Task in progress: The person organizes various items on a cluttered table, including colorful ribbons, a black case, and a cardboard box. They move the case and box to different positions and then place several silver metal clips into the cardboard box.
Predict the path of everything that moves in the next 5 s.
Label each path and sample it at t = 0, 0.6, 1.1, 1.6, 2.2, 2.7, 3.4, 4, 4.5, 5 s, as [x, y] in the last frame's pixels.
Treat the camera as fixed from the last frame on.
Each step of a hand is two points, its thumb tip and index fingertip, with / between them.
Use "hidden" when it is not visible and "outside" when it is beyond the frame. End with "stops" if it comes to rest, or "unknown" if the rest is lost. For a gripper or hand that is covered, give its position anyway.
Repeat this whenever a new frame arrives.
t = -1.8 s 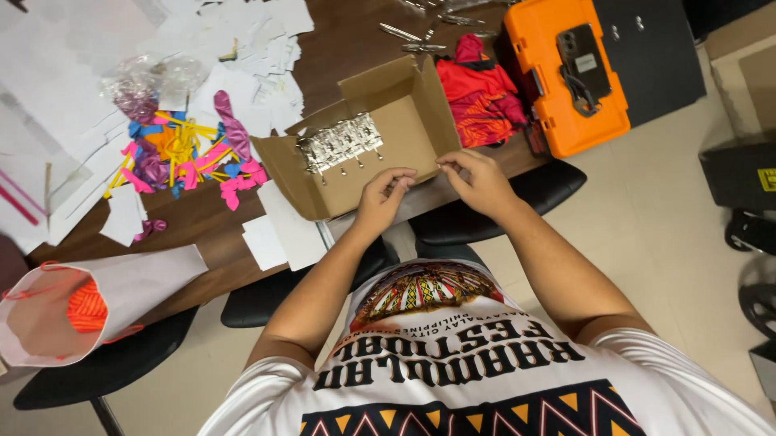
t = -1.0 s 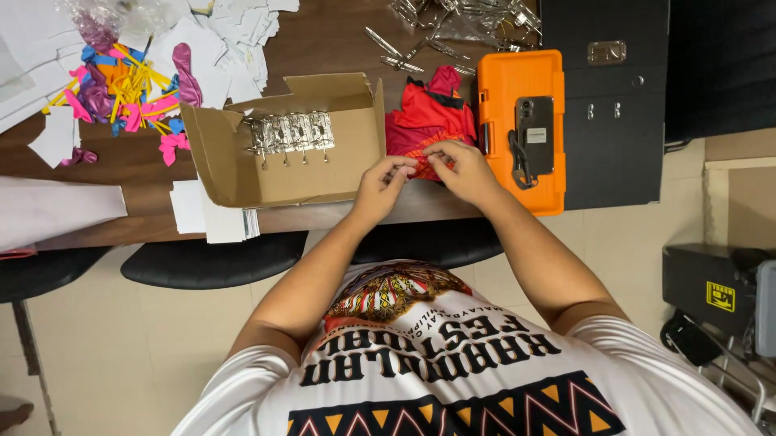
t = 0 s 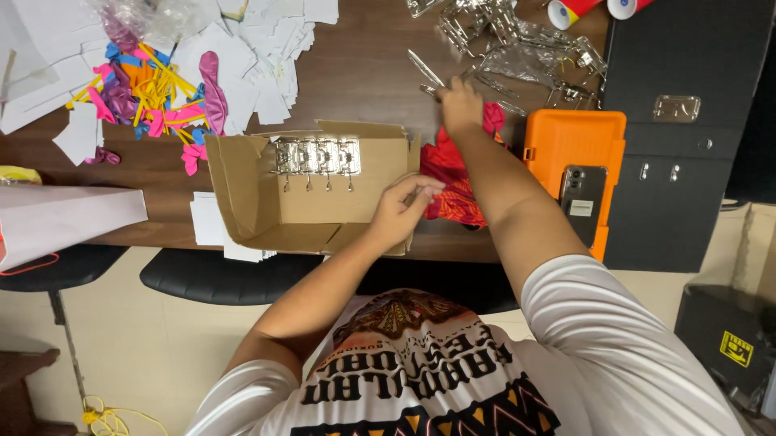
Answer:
slim silver metal clip: [446, 90] [479, 161] [457, 176] [394, 169] [430, 159] [420, 168] [387, 174] [392, 155] [424, 160] hidden
slim silver metal clip: [432, 93] [432, 93] [432, 93] [434, 99] [492, 145] [428, 168] [394, 171] [399, 153] [431, 166] hidden
slim silver metal clip: [426, 69] [426, 69] [426, 69] [426, 69] [426, 69] [426, 69] [423, 68] [470, 100] [438, 162] hidden
left hand: [430, 189]/[439, 186] [451, 176]/[461, 157] [449, 179]/[462, 175] [387, 163]/[404, 157] [422, 160]/[434, 153] [427, 176]/[429, 162] [393, 182]/[393, 167] [397, 165]/[399, 152] [432, 176]/[432, 163] [407, 177]/[408, 160]
right hand: [446, 100]/[439, 97] [505, 146]/[506, 145] [477, 152]/[477, 149] [442, 113]/[450, 94] [492, 156]/[488, 153] [450, 171]/[454, 171] [431, 90]/[428, 81] [466, 129]/[469, 110] [448, 199]/[453, 176] [474, 121]/[481, 108]

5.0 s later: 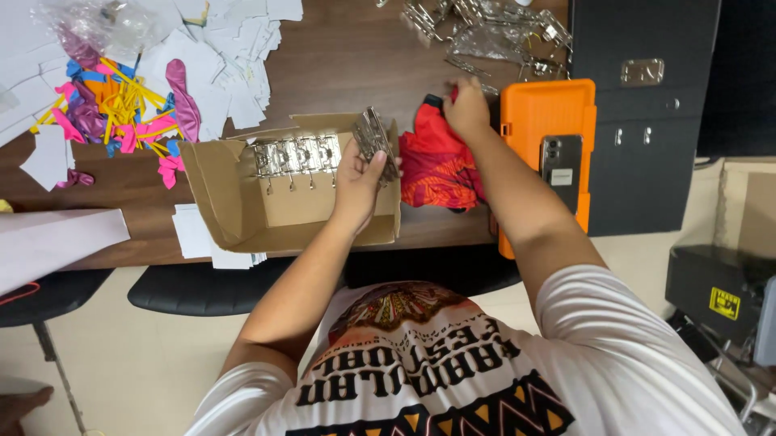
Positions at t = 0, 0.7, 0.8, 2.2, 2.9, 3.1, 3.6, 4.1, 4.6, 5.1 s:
slim silver metal clip: [467, 69] [458, 69] [461, 104] [377, 138] [378, 122] [380, 125] [394, 125] [396, 128] hidden hidden
slim silver metal clip: [489, 88] [489, 88] [489, 88] hidden hidden hidden [452, 76] [444, 67] [381, 136] [348, 175]
left hand: [381, 154]/[381, 137] [378, 152]/[374, 136] [390, 150]/[387, 135] [372, 143]/[370, 129] [373, 129]/[370, 115] [375, 132]/[371, 118] [392, 134]/[387, 118] [398, 134]/[396, 121] [374, 139]/[372, 129] [354, 166]/[348, 157]
right hand: [444, 97]/[449, 84] [453, 77]/[455, 70] [465, 107]/[463, 100] [474, 75]/[479, 65] [462, 80]/[465, 73] [459, 84]/[462, 74] [455, 78]/[456, 71] [441, 72]/[444, 66] [403, 141]/[408, 120] [363, 173]/[365, 158]

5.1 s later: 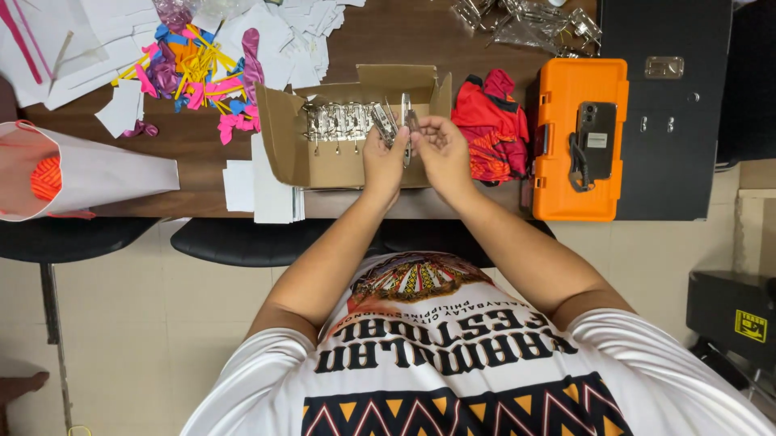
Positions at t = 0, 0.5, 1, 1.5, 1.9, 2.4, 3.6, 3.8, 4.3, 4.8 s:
slim silver metal clip: hidden hidden hidden hidden hidden hidden [349, 144] [363, 149] [399, 145] [398, 136]
slim silver metal clip: [407, 125] [403, 140] [391, 144] [398, 137] [394, 132] [386, 134] hidden hidden hidden hidden
left hand: [405, 128]/[399, 119] [395, 145]/[395, 136] [375, 144]/[376, 138] [348, 139]/[346, 131] [352, 146]/[350, 137] [337, 152]/[334, 144] [349, 146]/[345, 140] [360, 145]/[356, 140] [367, 149]/[363, 147] [348, 155]/[350, 153]
right hand: [413, 134]/[417, 120] [406, 140]/[406, 133] [390, 139]/[394, 130] [399, 133]/[399, 121] [401, 130]/[403, 119] [391, 126]/[389, 119] [367, 145]/[366, 134] [368, 152]/[370, 141] [396, 148]/[407, 142] [399, 141]/[406, 131]

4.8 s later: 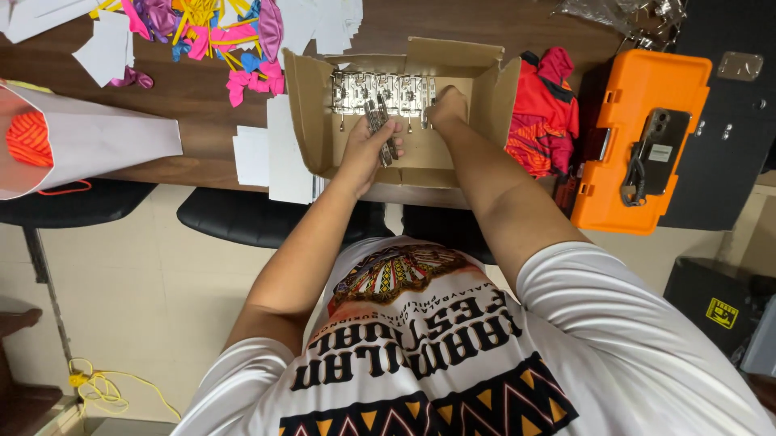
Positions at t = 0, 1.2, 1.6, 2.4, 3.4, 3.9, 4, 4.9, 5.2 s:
slim silver metal clip: hidden hidden hidden hidden [384, 142] [380, 141] [381, 141] [417, 132] [431, 137]
slim silver metal clip: hidden hidden hidden [407, 127] [449, 118] [442, 109] [439, 110] hidden hidden
left hand: [390, 123]/[390, 121] [391, 128]/[392, 123] [391, 128]/[394, 123] [415, 128]/[417, 117] [392, 134]/[396, 118] [389, 135]/[393, 120] [391, 136]/[395, 121] [404, 132]/[411, 123] [395, 133]/[404, 124]
right hand: [431, 109]/[439, 100] [433, 100]/[437, 97] [436, 101]/[432, 96] [423, 135]/[424, 120] [450, 118]/[453, 107] [441, 107]/[449, 99] [440, 106]/[447, 99] [418, 143]/[421, 125] [428, 127]/[432, 117]

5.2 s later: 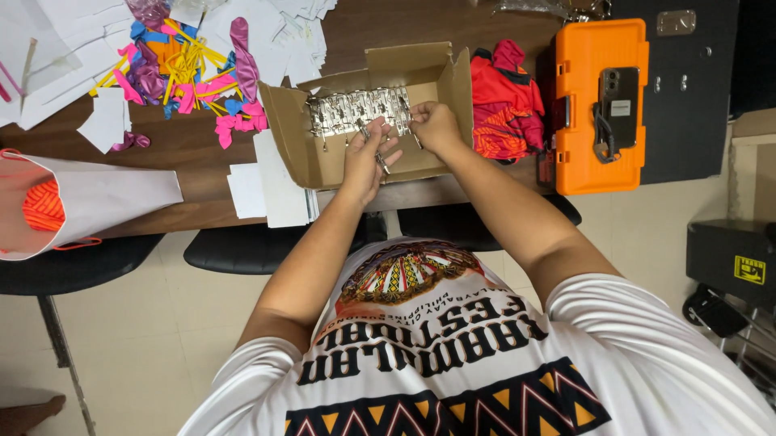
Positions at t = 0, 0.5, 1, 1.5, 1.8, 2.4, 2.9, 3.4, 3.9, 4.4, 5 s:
slim silver metal clip: [375, 150] [364, 145] [363, 148] [380, 134] [391, 126] [420, 109] [418, 105] [420, 104] [404, 104] stops
slim silver metal clip: [412, 126] [421, 104] [412, 113] [404, 105] [404, 105] hidden hidden hidden hidden hidden hidden
left hand: [377, 127]/[384, 120] [365, 128]/[376, 121] [363, 131]/[373, 123] [377, 129]/[381, 116] [388, 129]/[392, 121] [370, 136]/[373, 122] [370, 138]/[375, 123] [371, 141]/[375, 125] [392, 148]/[397, 134] [457, 155]/[465, 143] [500, 88]/[505, 75]
right hand: [409, 120]/[410, 110] [423, 109]/[427, 101] [415, 106]/[419, 98] [401, 133]/[396, 119] [396, 138]/[396, 121] [425, 109]/[428, 101] [428, 102]/[425, 93] [425, 104]/[429, 90] [420, 154]/[419, 143] [486, 164]/[483, 154] [554, 68]/[551, 58]

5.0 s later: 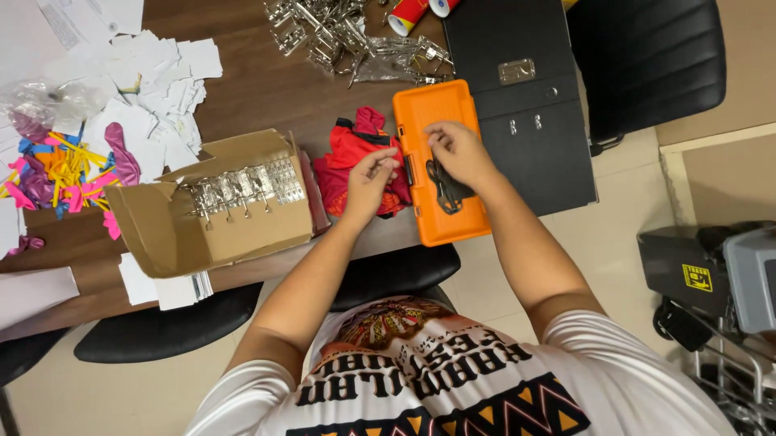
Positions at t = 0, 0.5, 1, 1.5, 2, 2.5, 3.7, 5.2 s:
silver lever arch binder mechanism: [433, 63] [433, 64] [431, 59] [424, 40] [395, 142] [417, 147] [259, 213] [234, 231]
left hand: [390, 164]/[394, 150] [387, 117]/[391, 105] [383, 111]/[387, 97] [382, 116]/[380, 95] [382, 132]/[383, 109] [387, 144]/[389, 141] [255, 206]/[252, 191] [210, 230]/[233, 216]
right hand: [431, 141]/[428, 132] [444, 64]/[447, 50] [453, 48]/[451, 49] [442, 64]/[436, 63] [423, 146]/[416, 143] [442, 148]/[436, 148] [299, 208]/[292, 187] [260, 197]/[258, 195]

